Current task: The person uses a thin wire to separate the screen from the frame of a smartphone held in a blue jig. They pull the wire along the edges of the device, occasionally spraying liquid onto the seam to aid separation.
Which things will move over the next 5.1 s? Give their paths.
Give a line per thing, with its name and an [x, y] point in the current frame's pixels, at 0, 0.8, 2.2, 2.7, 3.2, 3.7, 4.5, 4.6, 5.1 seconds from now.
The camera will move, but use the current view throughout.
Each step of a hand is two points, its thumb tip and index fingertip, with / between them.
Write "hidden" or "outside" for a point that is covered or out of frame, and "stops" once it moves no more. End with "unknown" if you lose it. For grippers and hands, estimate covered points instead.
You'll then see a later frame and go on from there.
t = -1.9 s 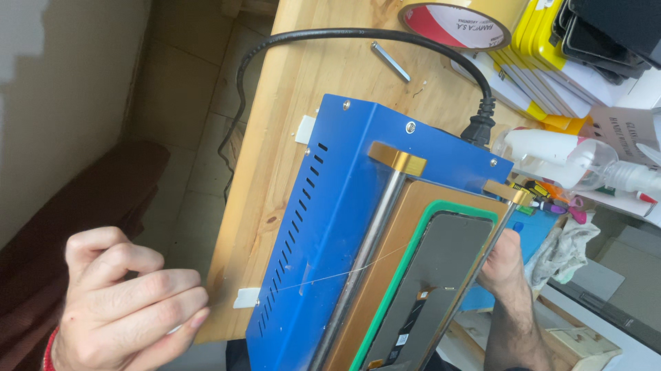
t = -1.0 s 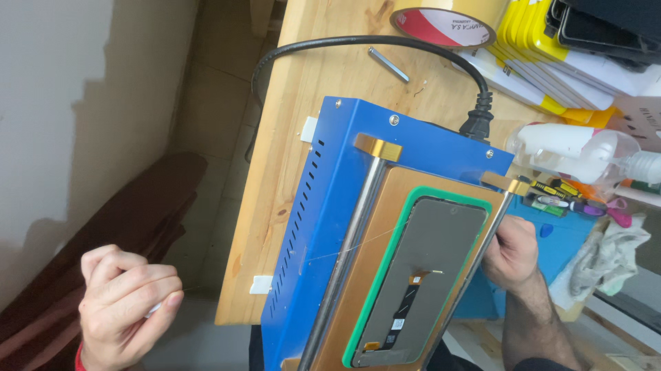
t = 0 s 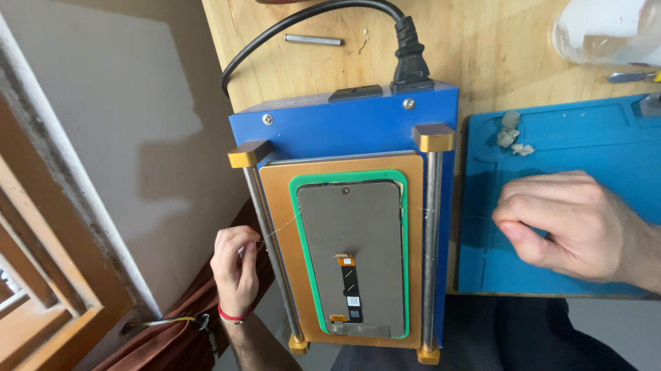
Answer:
thin cutting wire: [279, 229] [273, 229] [268, 215] [270, 212] [304, 203] [327, 212] [332, 222] [332, 222] [327, 226]
left hand: [248, 241]/[257, 240] [241, 240]/[251, 239] [237, 233]/[245, 229] [246, 241]/[251, 237] [241, 243]/[253, 241] [246, 249]/[258, 249] [233, 260]/[247, 258] [233, 263]/[246, 261] [229, 273]/[241, 274]
right hand: [503, 224]/[510, 228] [519, 249]/[523, 255] [556, 274]/[565, 259] [570, 271]/[585, 259] [601, 236]/[621, 246] [611, 220]/[618, 239] [595, 199]/[601, 219] [585, 195]/[592, 216] [539, 183]/[557, 196]

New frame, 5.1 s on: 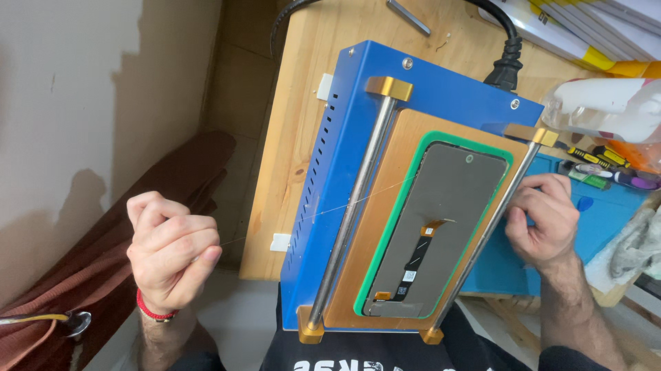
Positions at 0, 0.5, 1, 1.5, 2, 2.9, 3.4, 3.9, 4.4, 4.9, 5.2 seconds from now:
thin cutting wire: [339, 208] [340, 210] [304, 209] [281, 205] [276, 214] [304, 206] [305, 201] [297, 198] [296, 199] [289, 194] [281, 192]
small white wire spool: hidden hidden [150, 281] [138, 276] [126, 284] [154, 260] [166, 250] [153, 249] [139, 254] [139, 240] [137, 236]
left hand: [214, 242]/[218, 248] [186, 256]/[190, 263] [178, 288]/[167, 272] [168, 280]/[161, 255] [147, 277]/[145, 263] [138, 275]/[163, 269] [181, 248]/[185, 250] [169, 252]/[158, 253] [121, 252]/[134, 242] [137, 226]/[160, 228] [140, 222]/[155, 219]
right hand: [515, 205]/[512, 218] [510, 199]/[505, 201] [516, 197]/[508, 192] [517, 204]/[512, 210] [510, 210]/[505, 220] [507, 212]/[499, 222] stops

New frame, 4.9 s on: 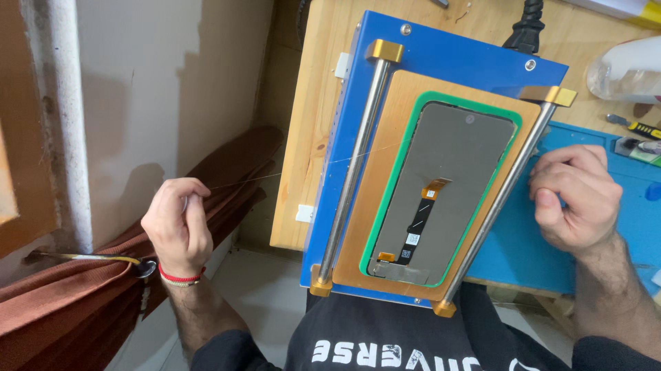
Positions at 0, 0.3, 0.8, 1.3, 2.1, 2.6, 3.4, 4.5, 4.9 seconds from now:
thin cutting wire: [310, 168] [303, 166] [324, 166] [331, 169] [341, 174] [348, 180] [335, 178] [322, 169] [319, 168]
small white wire spool: [187, 204] [185, 200] [195, 201] [205, 203] [203, 218] [198, 233] [195, 221] [206, 200] [215, 190]
left hand: [186, 192]/[204, 195] [187, 188]/[200, 187] [210, 188]/[221, 194] [216, 185]/[224, 199] [217, 204]/[225, 218] [213, 221]/[220, 233] [205, 209]/[215, 218] [219, 188]/[225, 196] [232, 177]/[235, 187]
right hand: [542, 188]/[537, 201] [541, 188]/[537, 201] [541, 184]/[535, 198] [539, 184]/[534, 198] [541, 176]/[540, 192] [542, 174]/[540, 183] [533, 195]/[528, 203] [549, 234]/[543, 245] [542, 234]/[537, 245]

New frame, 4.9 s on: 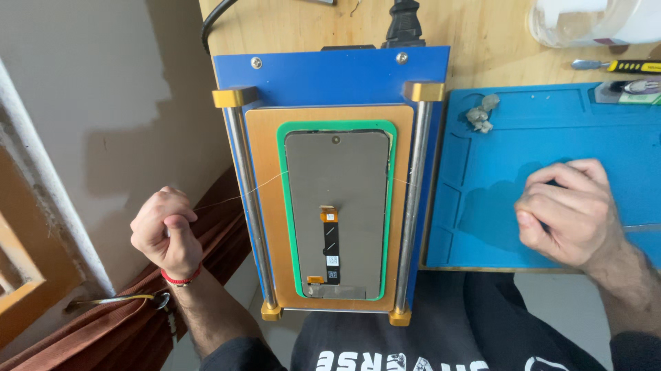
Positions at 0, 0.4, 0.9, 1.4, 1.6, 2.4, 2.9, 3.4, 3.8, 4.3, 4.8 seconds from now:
thin cutting wire: [253, 191] [247, 187] [242, 186] [243, 190] [244, 189] [244, 184] [252, 180] [284, 171] [321, 187] [338, 198] [327, 209]
small white wire spool: [166, 231] [171, 222] [181, 214] [181, 216] [177, 216] [182, 210] [192, 206] [188, 206] [203, 223] [201, 231] [198, 246]
left hand: [172, 218]/[193, 221] [182, 210]/[198, 214] [190, 200]/[205, 207] [190, 202]/[207, 211] [187, 202]/[202, 209] [195, 198]/[210, 203] [208, 195]/[222, 197] [208, 185]/[218, 191] [218, 194]/[221, 198] [217, 199]/[218, 206] [212, 219]/[218, 223]
right hand: [521, 209]/[527, 220] [534, 214]/[539, 222] [597, 246]/[591, 254] [599, 337]/[615, 342] [560, 314]/[562, 322] [502, 267]/[510, 269] [515, 276]/[525, 275] [527, 267]/[541, 277] [531, 261]/[540, 273] [537, 249]/[542, 261] [525, 237]/[532, 242]

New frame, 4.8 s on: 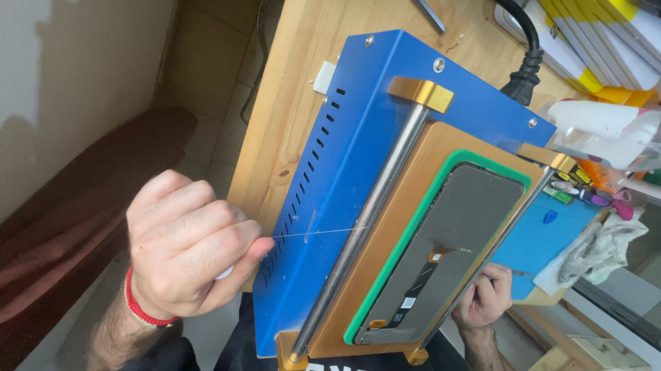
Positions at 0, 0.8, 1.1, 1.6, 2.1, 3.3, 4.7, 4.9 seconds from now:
thin cutting wire: [330, 231] [323, 236] [322, 236] [316, 240] [310, 242] [299, 232] [261, 226] [261, 223]
small white wire spool: [225, 272] [182, 282] [162, 282] [131, 292] [103, 293] [68, 267] [75, 239] [79, 234]
left hand: [267, 235]/[251, 238] [212, 242]/[202, 256] [189, 244]/[185, 257] [155, 254]/[153, 275] [131, 263]/[135, 275] [90, 234]/[99, 259] [95, 205]/[102, 229] [101, 198]/[108, 222]
right hand: [474, 278]/[468, 281] [474, 255]/[464, 249] [483, 250]/[469, 241] [478, 244]/[471, 229] [494, 234]/[481, 229] [503, 259]/[487, 259] [471, 269]/[462, 273] [469, 271]/[459, 275]

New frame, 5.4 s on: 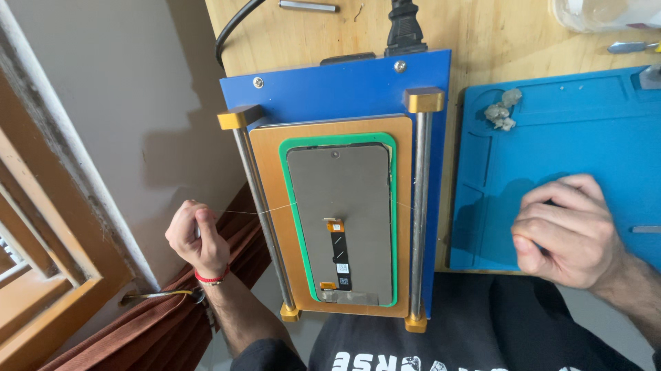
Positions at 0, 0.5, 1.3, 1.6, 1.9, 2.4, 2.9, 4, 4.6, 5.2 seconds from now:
thin cutting wire: [261, 212] [259, 208] [261, 200] [265, 198] [269, 196] [274, 194] [287, 196] [344, 207] [332, 223] [325, 228]
small white wire spool: [197, 230] [194, 223] [200, 218] [211, 221] [215, 223] [223, 230] [222, 230] [229, 246] [221, 262] [218, 274]
left hand: [199, 208]/[215, 222] [197, 201]/[212, 216] [204, 196]/[220, 207] [214, 198]/[229, 209] [222, 200]/[233, 207] [234, 210]/[242, 213] [233, 205]/[243, 212] [242, 219]/[245, 224] [232, 238]/[240, 244] [229, 252]/[238, 263]
right hand: [513, 240]/[525, 245] [531, 244]/[539, 247] [540, 262]/[559, 258] [552, 261]/[575, 261] [551, 275]/[579, 265] [566, 276]/[588, 267] [567, 264]/[596, 268] [579, 242]/[588, 253] [562, 213]/[571, 228] [533, 208]/[550, 219]

